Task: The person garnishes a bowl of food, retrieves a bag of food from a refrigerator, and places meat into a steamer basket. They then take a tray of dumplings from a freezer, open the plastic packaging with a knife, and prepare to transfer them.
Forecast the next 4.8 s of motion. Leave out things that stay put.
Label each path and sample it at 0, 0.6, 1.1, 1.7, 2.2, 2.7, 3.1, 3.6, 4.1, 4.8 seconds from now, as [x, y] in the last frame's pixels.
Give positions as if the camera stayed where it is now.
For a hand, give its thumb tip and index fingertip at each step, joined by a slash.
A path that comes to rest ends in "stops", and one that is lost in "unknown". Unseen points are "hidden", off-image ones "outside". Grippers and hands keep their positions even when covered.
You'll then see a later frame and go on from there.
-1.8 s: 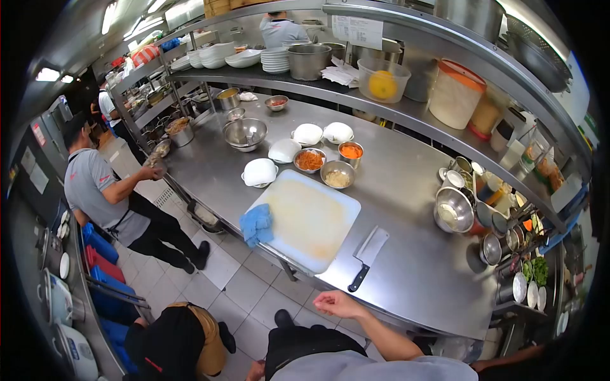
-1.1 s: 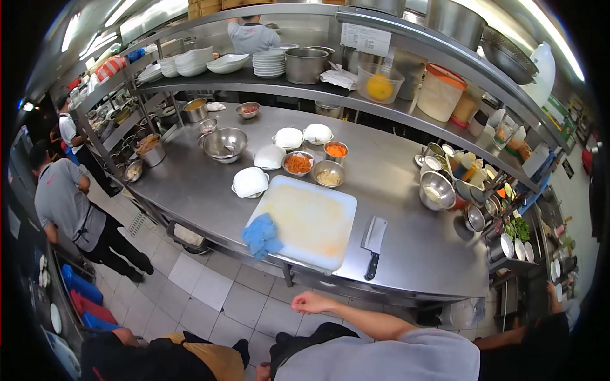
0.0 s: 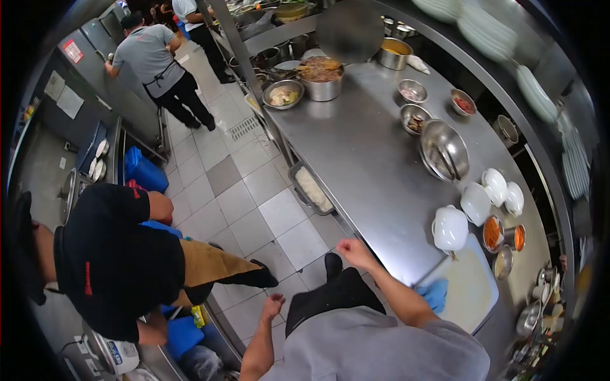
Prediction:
small bag of green vegetables: [291, 96] [291, 96] [293, 100] [289, 95] [278, 66] [275, 92] [282, 98] [276, 96] [269, 79] [285, 100]
left hand: [285, 298]/[283, 296] [254, 275]/[253, 277] [231, 232]/[229, 232] [230, 235]/[228, 234] [238, 230]/[237, 229] [236, 231]/[234, 230] [234, 230]/[233, 229] [238, 230]/[237, 230] [231, 228]/[230, 227] [230, 228]/[229, 226]
right hand: [339, 246]/[338, 247] [293, 97]/[294, 97] [295, 101]/[301, 97] [295, 83]/[298, 81] [289, 56]/[292, 54] [290, 74]/[290, 73] [291, 89]/[293, 88] [290, 87]/[291, 83] [279, 78]/[279, 78] [295, 103]/[299, 97]

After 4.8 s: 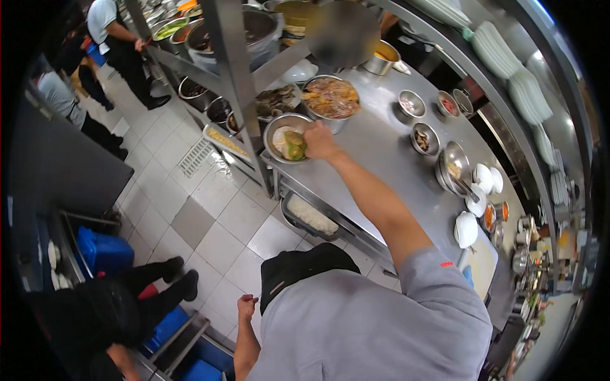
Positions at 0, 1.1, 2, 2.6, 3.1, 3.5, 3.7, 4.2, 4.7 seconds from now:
small bag of green vegetables: [295, 145] [315, 124] [332, 156] [332, 156] [332, 156] [332, 156] [332, 156] [332, 156] hidden
small steel bowl of pale food: [291, 139] [292, 140] [314, 163] [291, 143] [293, 144] [293, 144] [293, 144] [293, 144] hidden
blue cloth: [468, 277] [468, 277] [468, 277] [466, 279] [465, 273] [466, 263] [460, 277] hidden hidden
left hand: [257, 297]/[253, 294] [280, 151]/[276, 154] [297, 171]/[290, 172] [282, 155]/[274, 158] [279, 273]/[274, 272] [249, 325]/[248, 324] [229, 296]/[229, 297] [139, 184]/[139, 188] [85, 174]/[83, 175]
right hand: [310, 147]/[310, 137] [319, 102]/[324, 102] [401, 202]/[403, 202] [461, 282]/[471, 281] [468, 272]/[470, 274] [464, 268]/[471, 264] [415, 248]/[414, 250] [295, 244]/[299, 242] [149, 110]/[152, 110]

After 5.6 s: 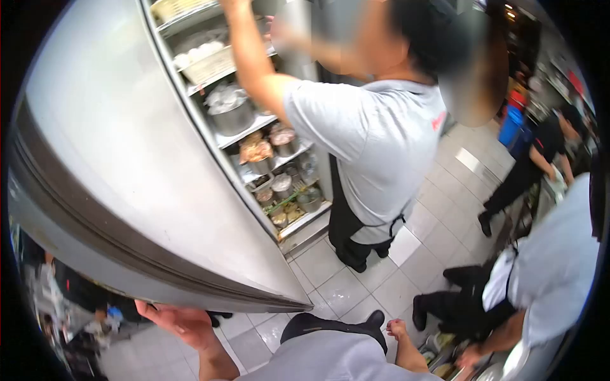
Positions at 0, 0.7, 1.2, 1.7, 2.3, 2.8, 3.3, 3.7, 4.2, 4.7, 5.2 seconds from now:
yellow plastic bag of meat: hidden [259, 82] [259, 82] [259, 82] [259, 78] [266, 82] [254, 74] [255, 136] [255, 180] [298, 247] [298, 348]
left hand: [182, 334]/[133, 286] [231, 305]/[170, 315] [219, 338]/[191, 343] [268, 212]/[245, 201] [258, 83]/[250, 81] [261, 84]/[248, 81] [247, 78]/[245, 79] [242, 137]/[241, 138] [242, 183]/[241, 181] [293, 254]/[290, 253] [295, 355]/[292, 355]
right hand: [390, 321]/[388, 321] [372, 269]/[371, 269] [286, 192]/[283, 185] [261, 77]/[271, 69] [271, 63]/[276, 65] [271, 62]/[275, 63] [269, 67]/[274, 67] [265, 78]/[272, 68] [271, 82]/[281, 73] [304, 245]/[295, 240] [301, 341]/[289, 337]

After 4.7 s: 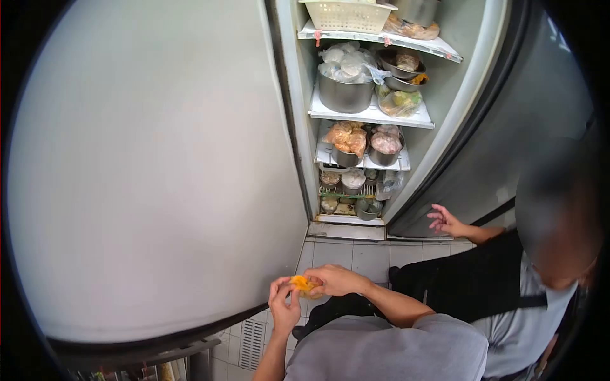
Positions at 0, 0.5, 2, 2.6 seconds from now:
yellow plastic bag of meat: [306, 285] [237, 350] [117, 268] [89, 256]
left hand: [295, 288]/[294, 285] [230, 352]/[227, 351] [111, 268]/[112, 267] [86, 259]/[86, 260]
right hand: [310, 291]/[308, 278] [242, 349]/[237, 339] [121, 268]/[120, 265] [90, 254]/[90, 253]

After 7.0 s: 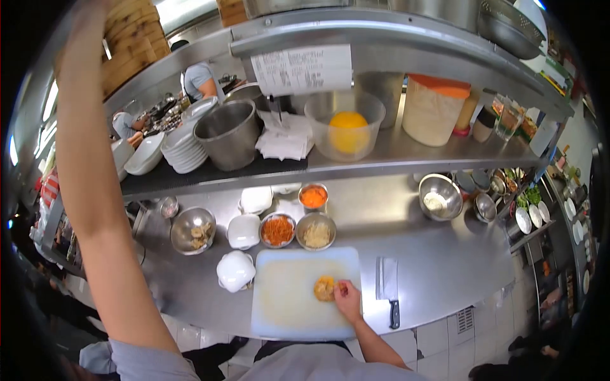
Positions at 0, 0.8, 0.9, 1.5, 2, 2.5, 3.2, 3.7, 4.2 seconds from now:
yellow plastic bag of meat: [325, 289] [331, 286] [334, 286] [331, 292] [341, 295] [339, 310] stops
bamboo steamer basket: hidden [272, 264] [281, 264] [271, 284] [280, 281] stops
bamboo steamer basket: hidden [292, 268] [305, 268] [314, 272] [329, 268] stops
small white plate: hidden hidden hidden hidden hidden hidden [185, 128] [153, 140] [303, 277]
small white plate: hidden hidden hidden hidden hidden hidden [186, 122] [155, 140] [310, 273]
right hand: [336, 284]/[339, 282] [343, 278]/[343, 276] [346, 282]/[346, 279] [327, 289]/[325, 280] [337, 287]/[337, 277] [336, 301]/[343, 295] [336, 301]/[342, 295] [343, 299]/[348, 291] [310, 270]/[318, 261]

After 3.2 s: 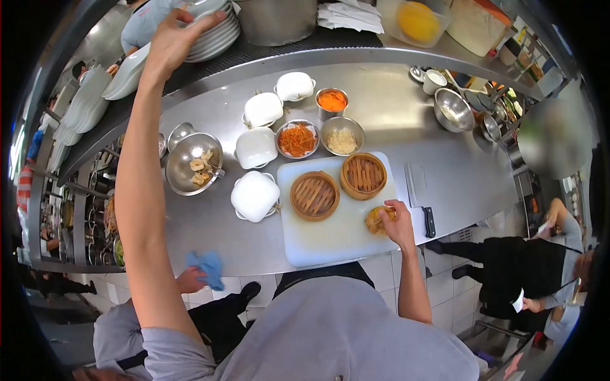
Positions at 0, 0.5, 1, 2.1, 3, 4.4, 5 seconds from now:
small white plate: [203, 9] [158, 22] [350, 183] [314, 196] [315, 191] stops
small white plate: [203, 4] [164, 17] [351, 180] [365, 174] stops
paper order ticket: hidden hidden [539, 34] [539, 34] outside hidden hidden
left hand: [219, 17]/[191, 26] [170, 32]/[142, 44] [362, 202]/[352, 171] [320, 224]/[314, 202] [323, 216]/[316, 195] [197, 208]/[194, 209] [111, 206]/[104, 208]
right hand: [382, 209]/[388, 202] [393, 205]/[397, 196] [358, 174]/[361, 164] [462, 104]/[462, 101] outside [392, 158]/[393, 161] [362, 202]/[363, 207]

